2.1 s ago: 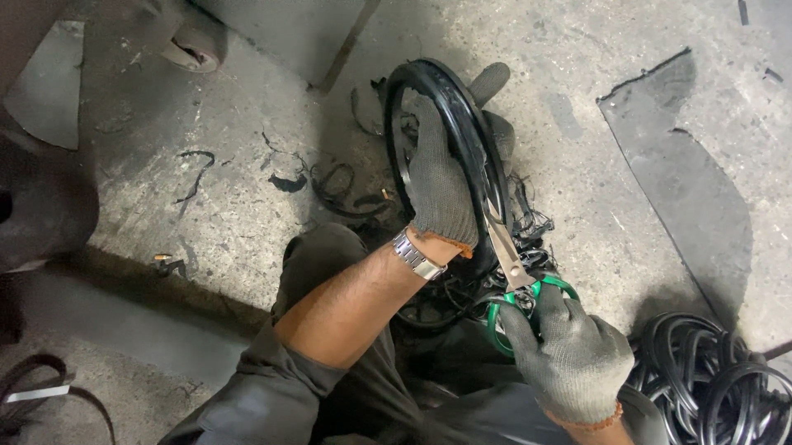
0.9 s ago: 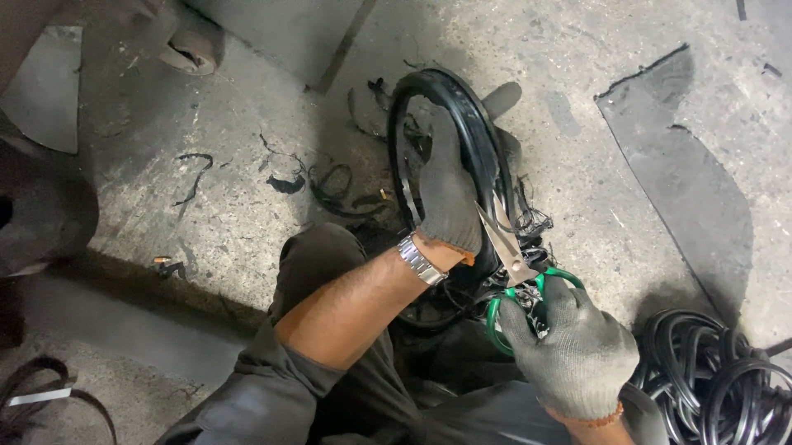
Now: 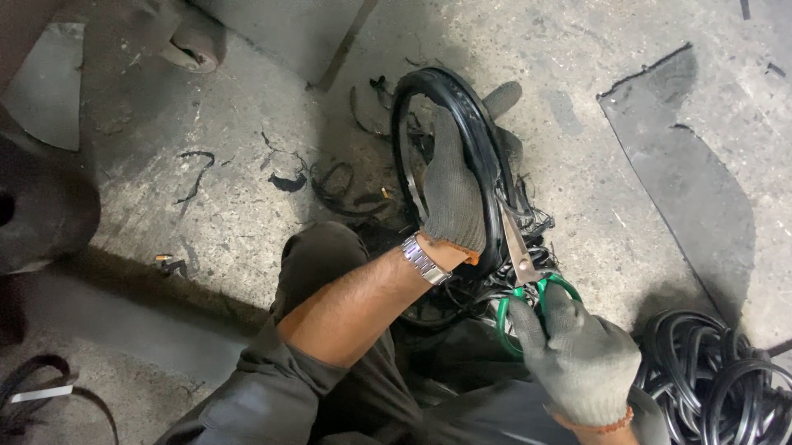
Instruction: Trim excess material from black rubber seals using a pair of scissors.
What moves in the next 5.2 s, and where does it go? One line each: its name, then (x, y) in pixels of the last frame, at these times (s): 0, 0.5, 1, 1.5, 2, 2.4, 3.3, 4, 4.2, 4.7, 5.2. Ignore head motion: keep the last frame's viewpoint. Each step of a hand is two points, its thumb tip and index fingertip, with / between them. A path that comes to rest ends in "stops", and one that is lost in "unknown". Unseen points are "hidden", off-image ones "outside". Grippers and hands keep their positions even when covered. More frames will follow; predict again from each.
black rubber ring seal: (481, 151) (482, 151) (489, 152) (501, 149) (511, 149) (560, 198) (533, 206) (493, 155) (486, 143) (466, 150) (465, 154)
green-handled scissors: (525, 269) (531, 272) (528, 269) (528, 269) (534, 269) (595, 264) (556, 274) (537, 279) (526, 281) (505, 284) (506, 284)
left hand: (452, 115)/(513, 96) (455, 118)/(512, 108) (460, 132)/(507, 145) (486, 158)/(504, 156) (489, 154)/(534, 164) (551, 231)/(551, 257) (508, 148)/(566, 144) (457, 101)/(507, 70) (431, 95)/(485, 60) (409, 88)/(456, 55) (403, 94)/(450, 66)
right hand: (515, 301)/(553, 295) (521, 306)/(554, 285) (518, 303)/(557, 297) (518, 302)/(556, 295) (520, 301)/(555, 295) (588, 280)/(607, 276) (511, 313)/(536, 287) (528, 315)/(551, 293) (516, 318)/(547, 296) (491, 316)/(525, 305) (489, 314)/(529, 316)

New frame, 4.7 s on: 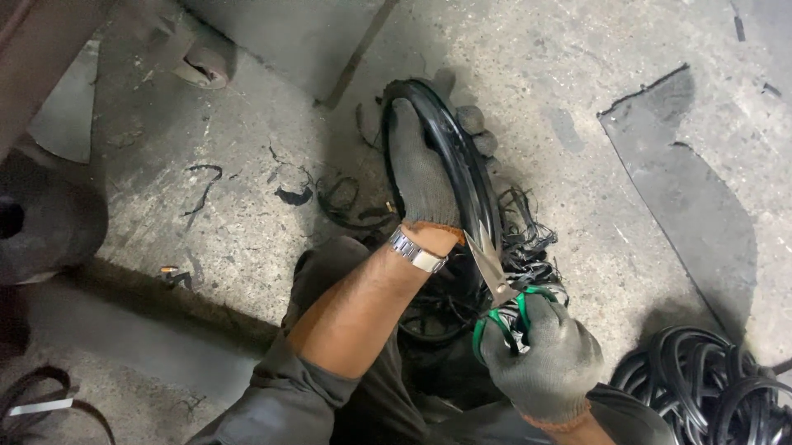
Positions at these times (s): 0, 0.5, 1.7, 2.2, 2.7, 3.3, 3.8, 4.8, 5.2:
black rubber ring seal: (460, 161) (460, 164) (466, 158) (471, 158) (473, 154) (478, 154) (474, 159) (483, 155) (497, 160)
green-handled scissors: (500, 290) (501, 291) (506, 290) (508, 289) (508, 288) (508, 287) (518, 292) (514, 286) (519, 281)
left hand: (406, 102)/(451, 72) (401, 108)/(446, 83) (416, 105)/(469, 99) (433, 118)/(481, 132) (433, 115)/(484, 131) (439, 121)/(490, 137) (432, 115)/(485, 134) (446, 124)/(493, 138) (461, 135)/(509, 130)
right hand: (487, 322)/(520, 312) (485, 320)/(524, 322) (496, 328)/(534, 308) (496, 323)/(535, 310) (499, 320)/(535, 305) (495, 319)/(534, 305) (509, 324)/(540, 307) (504, 319)/(542, 303) (506, 314)/(542, 299)

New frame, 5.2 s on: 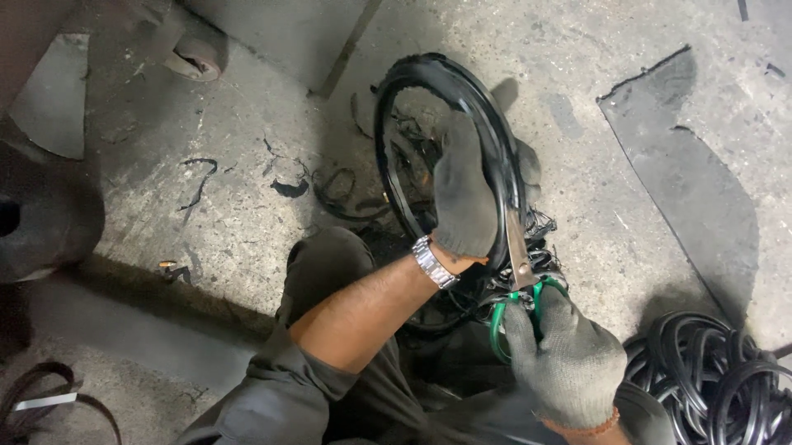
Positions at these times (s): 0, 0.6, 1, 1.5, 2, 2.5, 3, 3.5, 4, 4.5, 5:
black rubber ring seal: (499, 148) (497, 154) (510, 144) (497, 149) (532, 152) (514, 152) (548, 156) (531, 185) (488, 178) (480, 147) (479, 143)
green-handled scissors: (522, 273) (526, 278) (530, 274) (523, 277) (551, 268) (535, 277) (570, 264) (567, 259) (527, 268) (516, 268) (516, 268)
left hand: (461, 123)/(510, 117) (466, 117)/(514, 100) (483, 136)/(524, 148) (462, 113)/(510, 94) (517, 169)/(536, 188) (496, 149)/(527, 137) (539, 184)/(578, 166) (503, 161)/(546, 173) (439, 95)/(507, 86) (433, 93)/(502, 69) (435, 99)/(506, 71)
right hand: (510, 307)/(546, 291) (514, 314)/(549, 302) (516, 308)/(553, 296) (512, 312)/(551, 297) (535, 302)/(564, 289) (523, 313)/(558, 303) (555, 294)/(579, 285) (515, 291)/(541, 274) (501, 303)/(522, 287) (505, 305)/(540, 280) (502, 305)/(544, 291)

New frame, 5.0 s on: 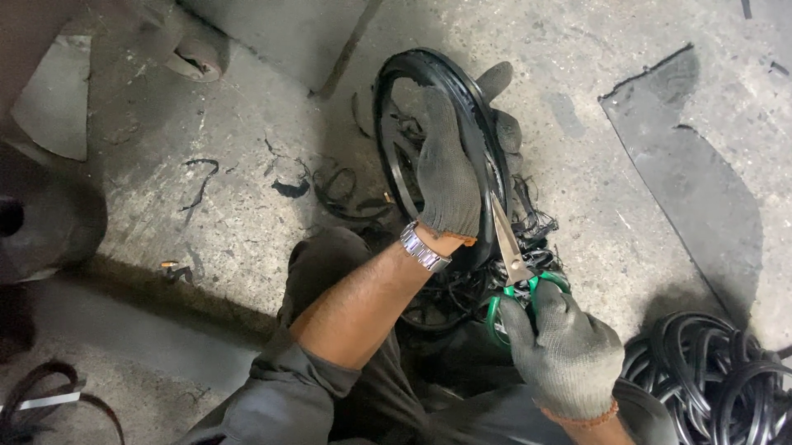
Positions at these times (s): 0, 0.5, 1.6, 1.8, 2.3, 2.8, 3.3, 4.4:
black rubber ring seal: (478, 143) (491, 144) (529, 148) (538, 153) (537, 169) (523, 186) (478, 167) (471, 155)
green-handled scissors: (516, 268) (519, 266) (547, 265) (555, 262) (638, 253) (558, 250) (572, 255) (518, 273)
left hand: (433, 100)/(504, 72) (453, 108)/(513, 100) (522, 179)/(531, 190) (530, 176)/(562, 189) (527, 189)/(538, 215) (495, 140)/(555, 136) (413, 92)/(501, 81) (408, 93)/(495, 74)
right hand: (502, 305)/(544, 291) (504, 302)/(546, 292) (533, 300)/(564, 292) (541, 295)/(566, 292) (620, 268)/(608, 266) (518, 284)/(529, 262) (555, 272)/(553, 266) (507, 309)/(545, 291)

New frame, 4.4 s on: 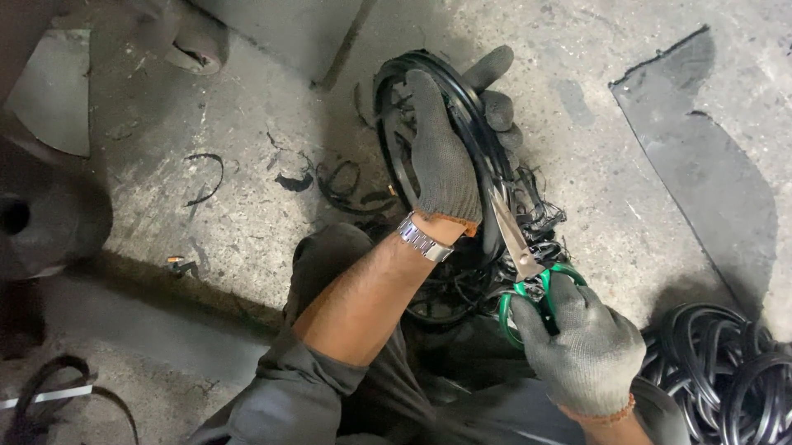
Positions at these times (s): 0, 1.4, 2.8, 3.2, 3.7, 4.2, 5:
black rubber ring seal: (479, 143) (523, 150) (539, 154) (538, 177) (489, 159) (468, 133) (471, 139)
green-handled scissors: (526, 265) (557, 260) (632, 250) (557, 243) (554, 251) (518, 271) (521, 263)
left hand: (414, 79)/(503, 58) (526, 178)/(516, 136) (526, 163)/(564, 177) (514, 156)/(533, 186) (424, 87)/(520, 73) (399, 81)/(489, 44) (407, 94)/(489, 63)
right hand: (515, 301)/(554, 283) (554, 293)/(558, 277) (611, 266)/(612, 260) (521, 276)/(541, 266) (537, 283)/(559, 277) (515, 308)/(535, 284) (511, 299)/(548, 282)

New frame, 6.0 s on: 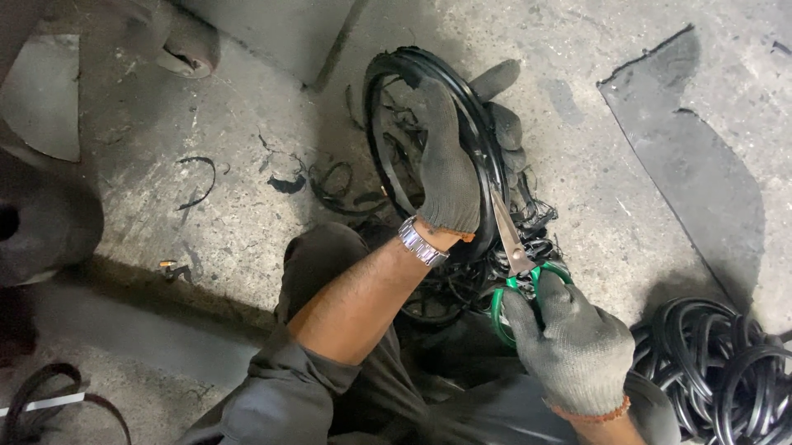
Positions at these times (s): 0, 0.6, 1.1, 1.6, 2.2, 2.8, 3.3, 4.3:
black rubber ring seal: (478, 138) (501, 142) (518, 153) (533, 177) (472, 146) (465, 141) (465, 142) (470, 146)
green-handled scissors: (519, 260) (528, 256) (640, 236) (555, 251) (525, 266) (512, 263) stops
left hand: (431, 88)/(511, 75) (469, 109)/(534, 120) (487, 116)/(560, 127) (502, 131)/(564, 135) (412, 82)/(497, 59) (400, 82)/(482, 48) (402, 80)/(485, 47) (410, 78)/(494, 57)
right hand: (506, 294)/(541, 285) (518, 288)/(550, 277) (660, 254)/(603, 249) (505, 288)/(534, 268) (514, 302)/(548, 276) (498, 299)/(538, 284) (503, 295)/(540, 286) (502, 292)/(537, 282)

